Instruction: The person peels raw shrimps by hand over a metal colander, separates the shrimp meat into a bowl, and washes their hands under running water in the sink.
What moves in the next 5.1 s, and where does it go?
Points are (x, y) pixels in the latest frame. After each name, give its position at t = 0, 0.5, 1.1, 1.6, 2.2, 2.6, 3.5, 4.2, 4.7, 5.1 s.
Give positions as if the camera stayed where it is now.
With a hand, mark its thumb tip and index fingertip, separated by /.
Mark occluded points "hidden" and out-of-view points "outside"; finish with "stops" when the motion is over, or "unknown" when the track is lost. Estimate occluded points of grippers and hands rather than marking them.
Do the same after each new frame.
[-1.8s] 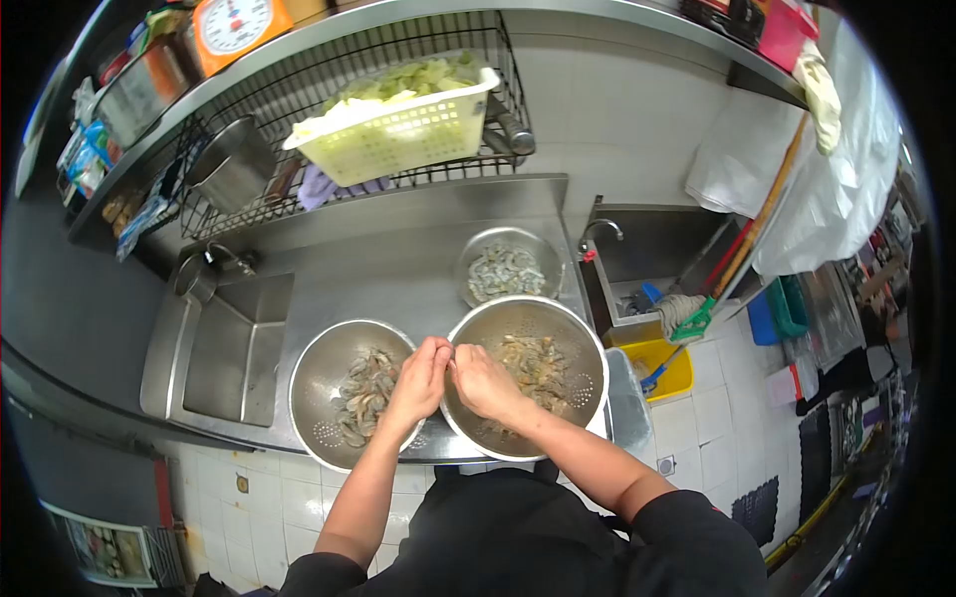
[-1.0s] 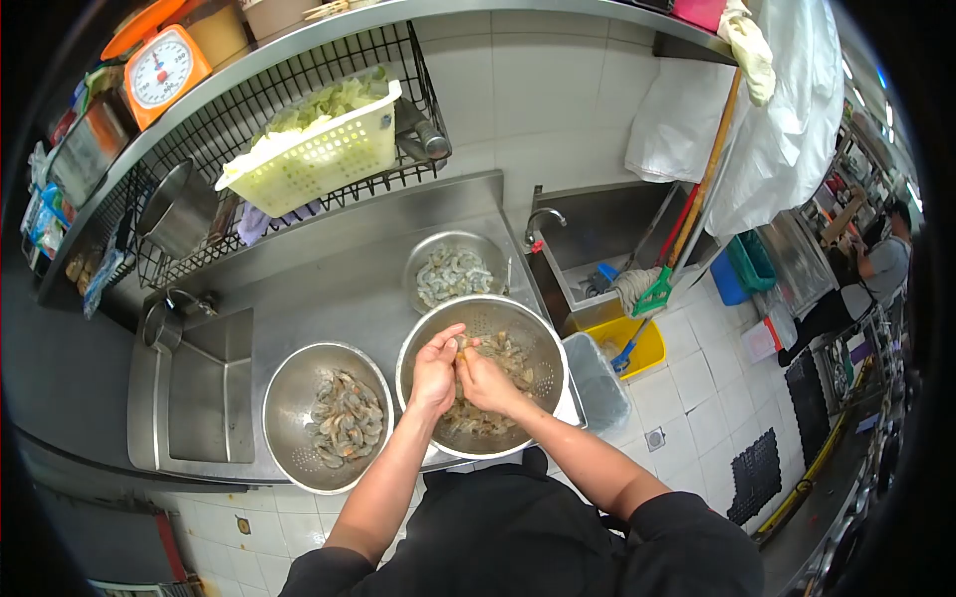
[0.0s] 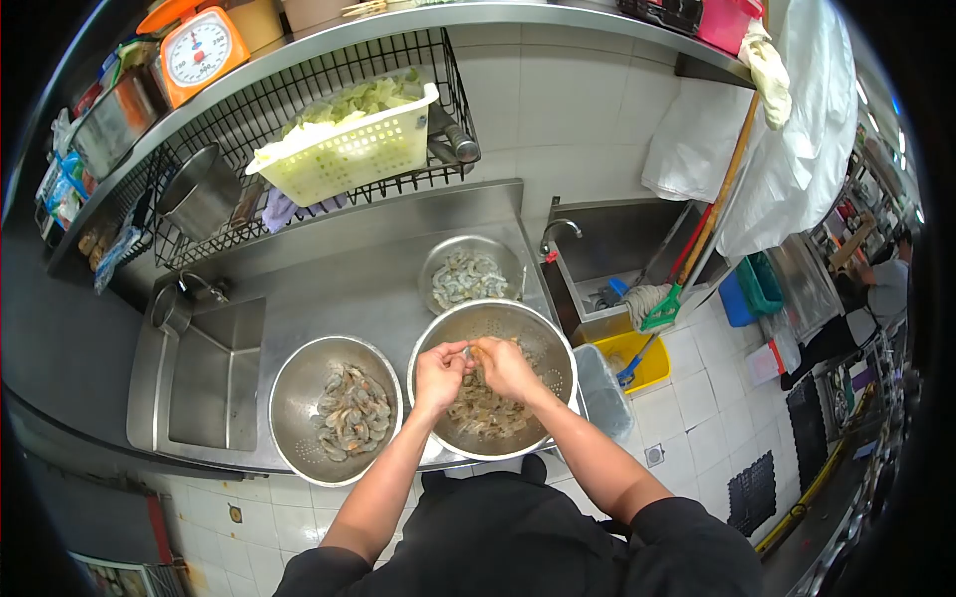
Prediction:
raw shrimp: hidden hidden hidden hidden hidden (347, 414) (463, 361) (465, 354) (460, 361) (470, 364)
left hand: (461, 352)/(467, 339) (460, 348)/(460, 343) (456, 349)/(455, 344) (441, 344)/(440, 342) (355, 411)/(359, 408) (352, 418)/(352, 406) (459, 328)/(461, 348) (457, 343)/(461, 338) (450, 342)/(453, 335) (465, 355)/(468, 343)
right hand: (480, 351)/(469, 342) (467, 358)/(470, 352) (464, 352)/(462, 353) (492, 367)/(483, 352) (448, 309)/(443, 310) (409, 363)/(407, 359) (474, 371)/(481, 362) (474, 363)/(470, 365) (461, 380)/(464, 372) (480, 351)/(479, 346)

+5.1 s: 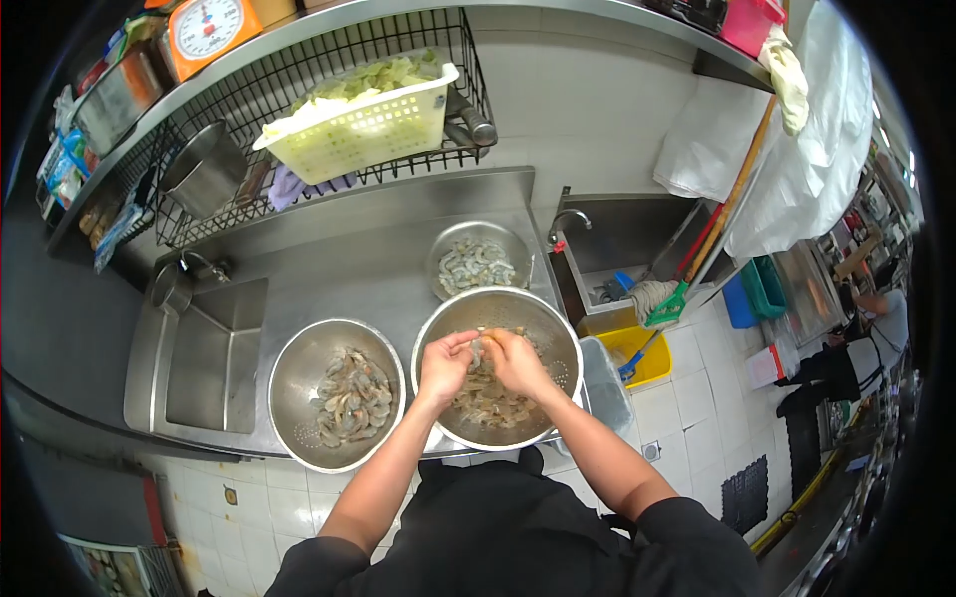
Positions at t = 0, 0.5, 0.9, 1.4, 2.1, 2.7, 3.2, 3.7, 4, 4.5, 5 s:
raw shrimp: hidden hidden hidden hidden hidden (398, 377) (434, 364) (468, 351) (465, 348) (466, 348) (461, 342)
left hand: (472, 343)/(475, 331) (467, 336)/(467, 331) (460, 339)/(462, 333) (456, 346)/(453, 339) (381, 379)/(382, 379) (390, 357)/(391, 347) (455, 321)/(457, 338) (458, 327)/(468, 324) (458, 328)/(459, 311) (458, 335)/(460, 326) (454, 339)/(457, 324)
right hand: (488, 340)/(487, 334) (483, 345)/(476, 339) (474, 348)/(475, 342) (481, 345)/(479, 344) (465, 283)/(456, 286) (404, 381)/(408, 365) (466, 359)/(471, 350) (484, 352)/(485, 351) (466, 352)/(463, 353) (466, 357)/(464, 347) (501, 357)/(492, 338)

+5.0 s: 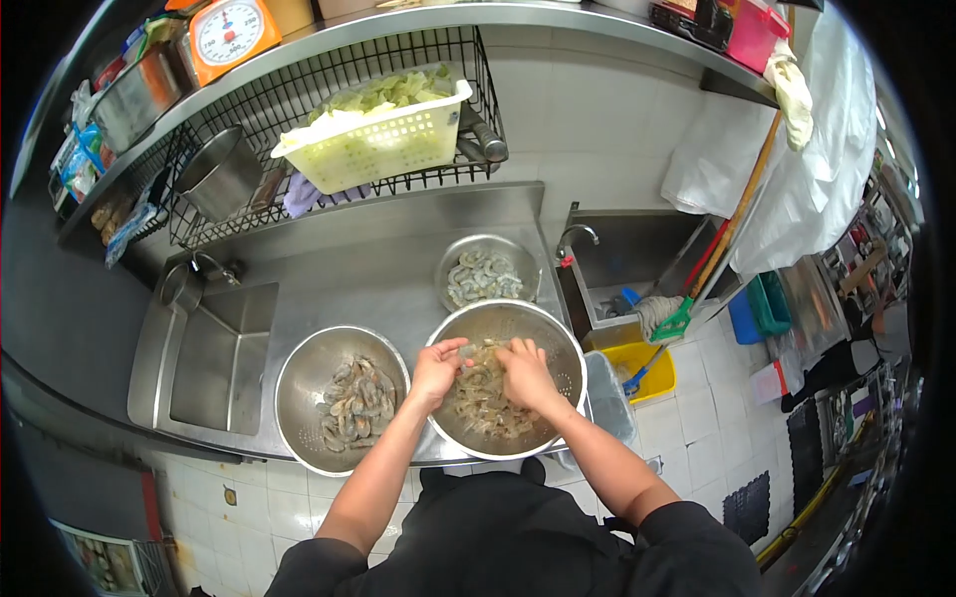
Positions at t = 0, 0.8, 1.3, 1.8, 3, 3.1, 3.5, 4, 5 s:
raw shrimp: hidden hidden hidden hidden hidden (375, 399) (441, 370) (451, 366) (469, 358)
left hand: (461, 350)/(464, 335) (472, 349)/(476, 342) (472, 352)/(474, 349) (474, 361)/(473, 355) (371, 418)/(375, 412) (376, 390)/(379, 382) (436, 354)/(438, 363) (490, 336)/(485, 347) (463, 343)/(467, 335)
right hand: (506, 368)/(499, 349) (484, 350)/(476, 347) (484, 363)/(482, 356) (481, 363)/(482, 365) (452, 346)/(446, 345) (436, 367)/(433, 364) (452, 374)/(456, 365) (481, 372)/(489, 362) (465, 365)/(470, 358)

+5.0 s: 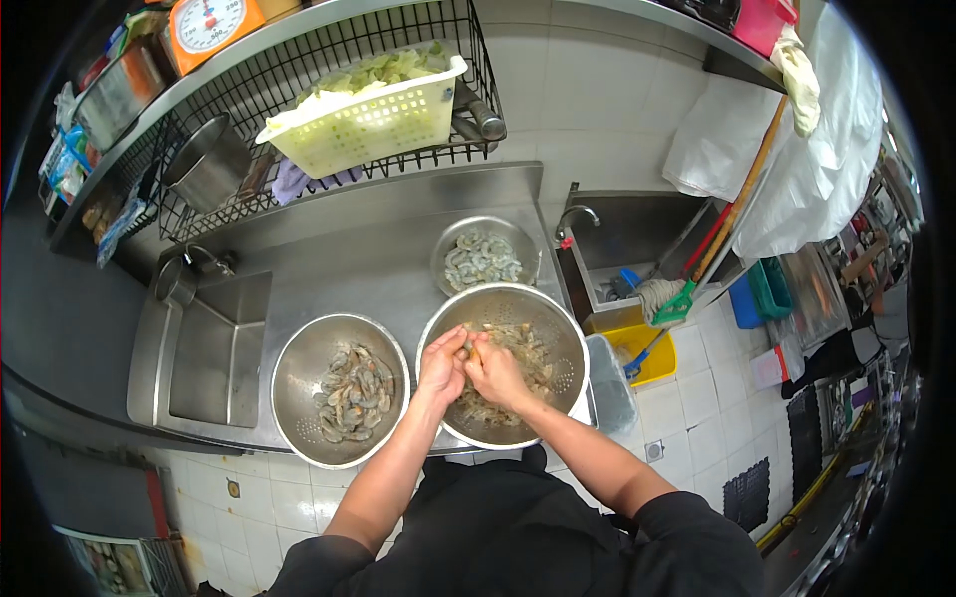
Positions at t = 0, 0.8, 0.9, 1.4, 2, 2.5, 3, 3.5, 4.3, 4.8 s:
raw shrimp: hidden hidden hidden hidden hidden hidden (410, 360) (465, 352) (464, 331) (472, 342)
left hand: (461, 329)/(466, 321) (473, 339)/(475, 332) (472, 339)/(474, 334) (463, 343)/(463, 339) (452, 348)/(451, 342) (368, 402)/(371, 397) (407, 348)/(412, 346) (458, 318)/(461, 330) (460, 320)/(464, 310) (467, 348)/(480, 326)
right hand: (464, 352)/(469, 345) (489, 342)/(479, 339) (484, 347)/(478, 344) (488, 345)/(491, 345) (462, 366)/(459, 345) (435, 315)/(425, 314) (413, 360)/(417, 352) (476, 362)/(485, 351) (474, 357)/(474, 353) (481, 328)/(479, 324)

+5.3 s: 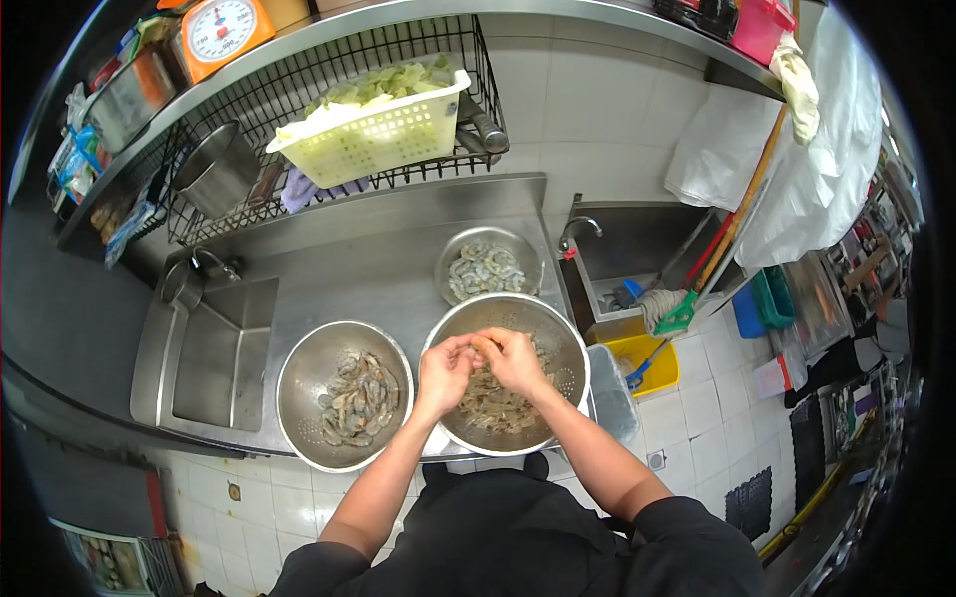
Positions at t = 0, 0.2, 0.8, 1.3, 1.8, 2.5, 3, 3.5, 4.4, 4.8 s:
raw shrimp: (476, 354) (469, 356) (426, 350) (422, 354) (444, 358) (473, 366) (473, 363) (466, 362) (472, 346) (474, 357)
left hand: (468, 348)/(476, 334) (463, 347)/(468, 338) (422, 346)/(426, 341) (419, 353)/(424, 345) (439, 358)/(444, 346) (461, 361)/(463, 354) (465, 354)/(467, 353) (458, 349)/(462, 353) (463, 341)/(463, 336) (468, 341)/(469, 338)
right hand: (476, 339)/(473, 333) (472, 344)/(472, 339) (436, 346)/(428, 341) (430, 361)/(425, 346) (443, 365)/(451, 352) (478, 355)/(470, 352) (481, 360)/(478, 356) (473, 355)/(470, 354) (476, 353)/(475, 340) (477, 354)/(476, 343)

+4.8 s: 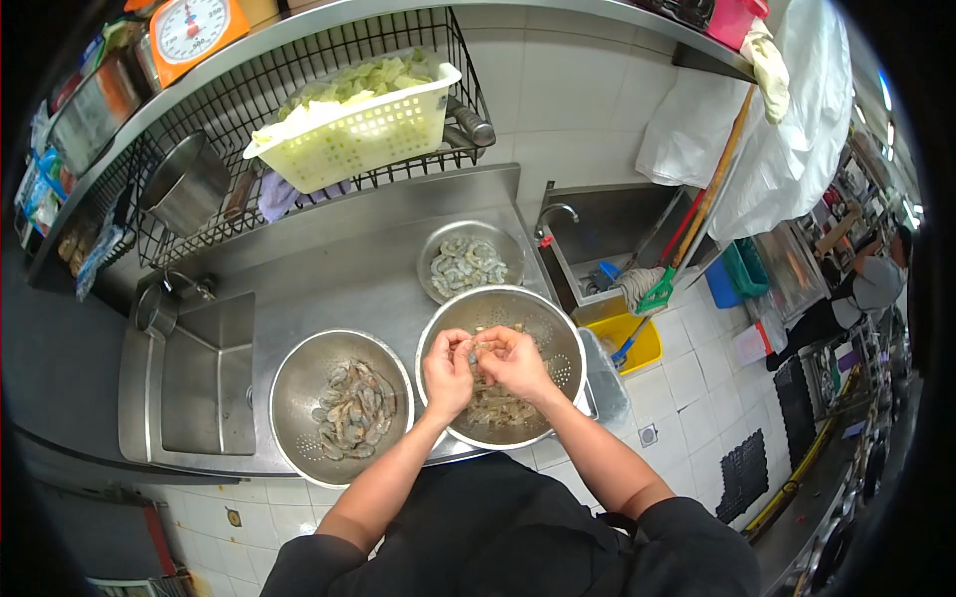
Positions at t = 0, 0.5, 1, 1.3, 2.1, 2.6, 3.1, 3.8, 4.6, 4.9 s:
raw shrimp: (474, 354) (470, 348) (487, 356) (478, 354) (481, 372) (476, 367) (496, 362) (500, 376) (542, 237) hidden
left hand: (466, 338)/(467, 335) (441, 329)/(444, 327) (480, 355)/(481, 345) (476, 357)/(476, 347) (468, 360)/(474, 352) (462, 353)/(465, 345) (462, 356)/(458, 346) (490, 373)/(491, 363) (394, 389)/(395, 380) (305, 394)/(311, 389)
right hand: (477, 350)/(473, 339) (483, 343)/(479, 334) (498, 346)/(494, 340) (527, 353)/(517, 342) (485, 362)/(485, 359) (489, 367)/(487, 360) (506, 366)/(505, 356) (507, 376)/(500, 367) (552, 246)/(556, 238) (519, 311)/(520, 306)

